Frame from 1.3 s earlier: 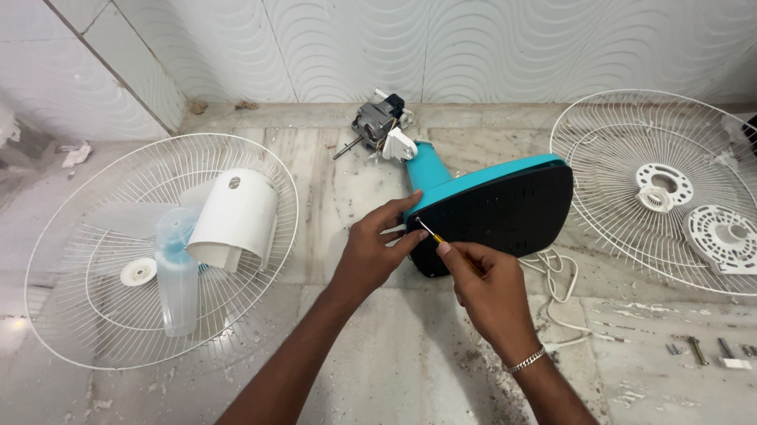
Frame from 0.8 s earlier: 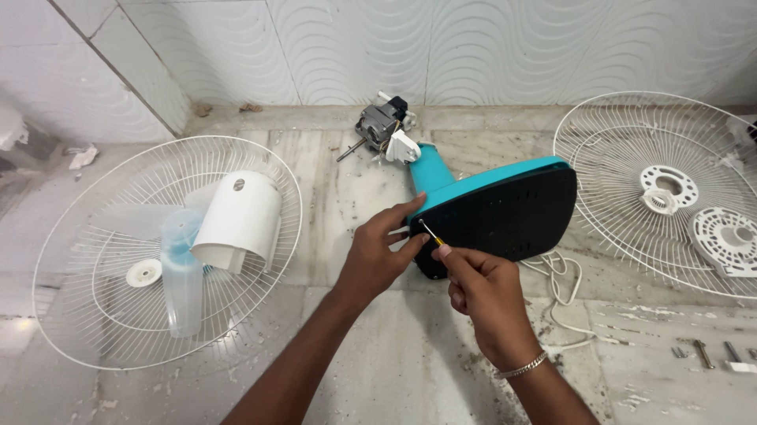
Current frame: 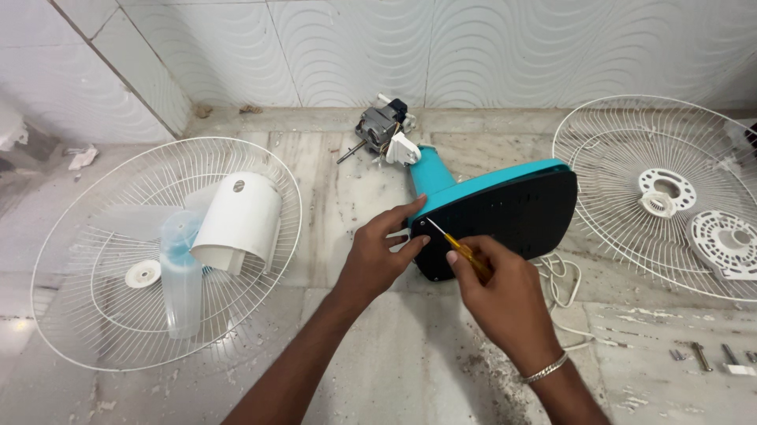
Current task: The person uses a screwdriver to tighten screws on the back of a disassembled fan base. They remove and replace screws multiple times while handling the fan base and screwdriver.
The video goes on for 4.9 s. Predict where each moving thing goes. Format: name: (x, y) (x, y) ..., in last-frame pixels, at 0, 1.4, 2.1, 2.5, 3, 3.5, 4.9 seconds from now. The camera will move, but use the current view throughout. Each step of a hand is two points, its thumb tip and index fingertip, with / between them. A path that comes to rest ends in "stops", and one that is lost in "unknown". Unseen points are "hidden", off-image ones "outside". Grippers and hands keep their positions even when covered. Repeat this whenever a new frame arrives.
yellow-handled screwdriver: (457, 246) (439, 246) (443, 243) (460, 244) (453, 240) (451, 239) (445, 243)
right hand: (454, 257)/(462, 250) (442, 251)/(438, 269) (443, 257)/(455, 258) (454, 252)/(464, 249) (454, 250)/(451, 247) (454, 250)/(451, 245) (449, 258)/(457, 254)

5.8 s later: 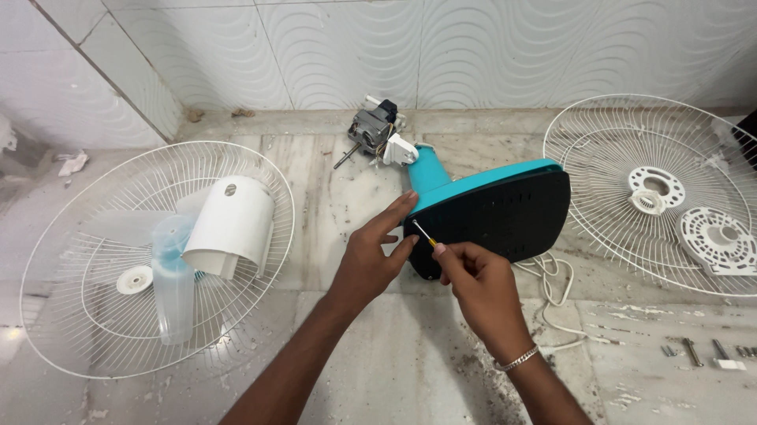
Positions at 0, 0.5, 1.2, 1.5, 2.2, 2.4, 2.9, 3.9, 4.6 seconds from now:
yellow-handled screwdriver: (433, 243) (432, 245) (437, 239) (454, 243) (437, 244) stops
right hand: (439, 248)/(434, 260) (435, 252)/(429, 261) (441, 255)/(448, 245) (444, 247)/(455, 238) (439, 252)/(432, 263) (443, 253)/(429, 263) (441, 252)/(428, 259) (446, 244)/(446, 249) (441, 247)/(443, 255)

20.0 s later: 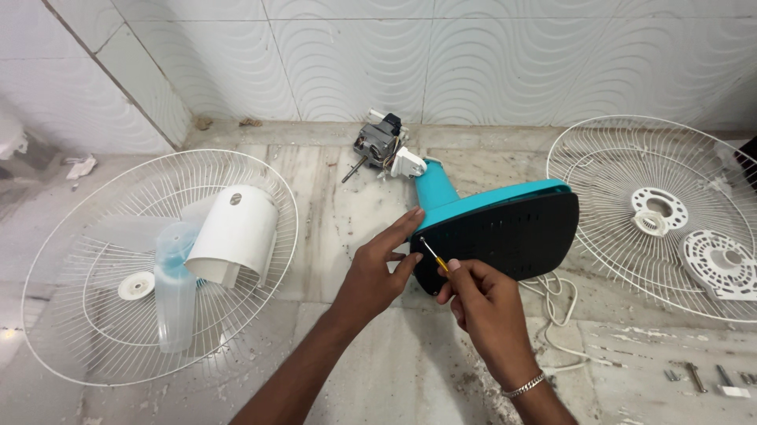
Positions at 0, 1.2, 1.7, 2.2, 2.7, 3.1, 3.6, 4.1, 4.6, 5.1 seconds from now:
yellow-handled screwdriver: (442, 263) (446, 262) (440, 266) (441, 261) (456, 259) (473, 284) (484, 339) (483, 351) (483, 351) hidden
right hand: (454, 263)/(439, 280) (452, 268)/(448, 276) (450, 263)/(438, 284) (448, 265)/(442, 271) (454, 267)/(464, 254) (470, 293)/(484, 298) (480, 331)/(488, 326) (456, 289)/(473, 294) (444, 262)/(450, 249) (420, 239)/(431, 241)

